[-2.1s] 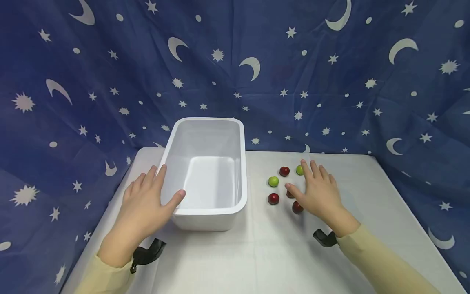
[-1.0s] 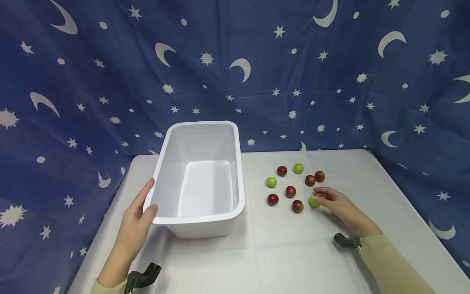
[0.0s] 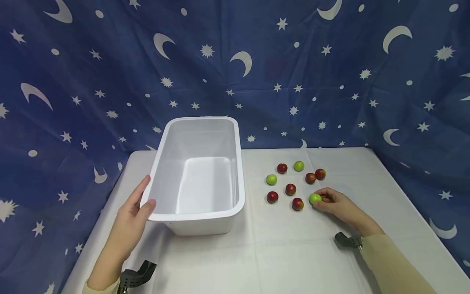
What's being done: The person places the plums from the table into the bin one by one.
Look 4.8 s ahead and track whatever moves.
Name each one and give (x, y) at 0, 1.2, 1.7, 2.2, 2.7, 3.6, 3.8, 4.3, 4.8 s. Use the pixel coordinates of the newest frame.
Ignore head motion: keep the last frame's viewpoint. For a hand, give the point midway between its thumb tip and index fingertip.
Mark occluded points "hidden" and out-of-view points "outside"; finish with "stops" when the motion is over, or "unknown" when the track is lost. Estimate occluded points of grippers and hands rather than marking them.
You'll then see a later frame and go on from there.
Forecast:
green plum: (315, 199) (311, 171) (292, 159) (269, 147) (235, 135) (194, 151) (195, 164) (195, 164) (195, 187)
right hand: (312, 198) (307, 171) (289, 159) (265, 147) (231, 134) (194, 148) (196, 163) (199, 162) (208, 146)

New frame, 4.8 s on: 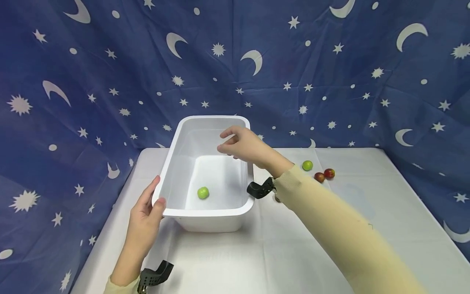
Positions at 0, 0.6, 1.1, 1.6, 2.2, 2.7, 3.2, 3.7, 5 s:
red plum: (307, 204) (307, 204) (307, 204) (305, 204) (307, 204) (307, 203) (312, 198) (313, 176) (252, 142)
right hand: (219, 144) (267, 158) (295, 185) (306, 198) (305, 203) (305, 202) (310, 198) (312, 177) (250, 144)

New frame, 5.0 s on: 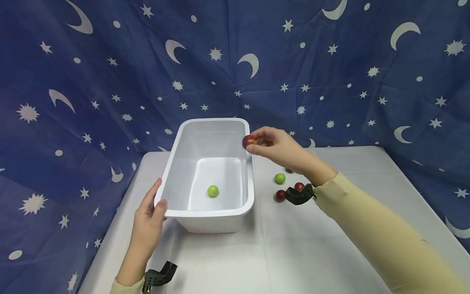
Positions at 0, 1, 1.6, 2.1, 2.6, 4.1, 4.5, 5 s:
red plum: (248, 142) (208, 131) (202, 154) (206, 163) (206, 164) (221, 207) stops
right hand: (247, 145) (207, 132) (203, 156) (207, 166) (207, 165) (284, 166) (294, 175) (296, 181)

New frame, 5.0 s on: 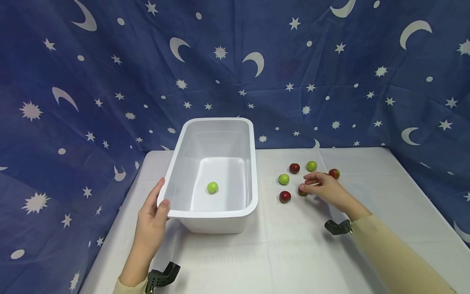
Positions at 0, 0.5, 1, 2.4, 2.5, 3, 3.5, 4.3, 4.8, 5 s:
red plum: (303, 190) (303, 191) (302, 192) (303, 175) (304, 172) (300, 165) (289, 154) (249, 129) (222, 134) (217, 140)
right hand: (301, 182) (300, 190) (300, 192) (301, 175) (301, 173) (297, 166) (286, 157) (245, 130) (218, 135) (213, 143)

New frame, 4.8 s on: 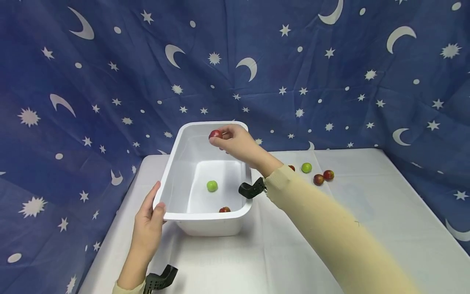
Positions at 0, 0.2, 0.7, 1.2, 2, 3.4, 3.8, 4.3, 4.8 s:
red plum: (215, 136) (211, 143) (209, 163) (210, 162) hidden hidden hidden hidden hidden
right hand: (212, 138) (208, 145) (207, 166) (208, 166) (242, 151) (278, 195) (277, 199) stops

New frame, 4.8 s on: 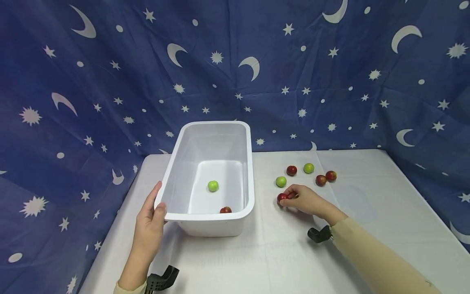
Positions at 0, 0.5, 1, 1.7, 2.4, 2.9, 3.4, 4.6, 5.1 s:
red plum: (283, 199) (283, 188) (277, 170) (266, 137) (237, 124) (215, 130) (207, 155) (235, 204) (235, 204)
right hand: (281, 200) (282, 189) (277, 172) (266, 136) (236, 124) (213, 131) (207, 157) (210, 164) (237, 148)

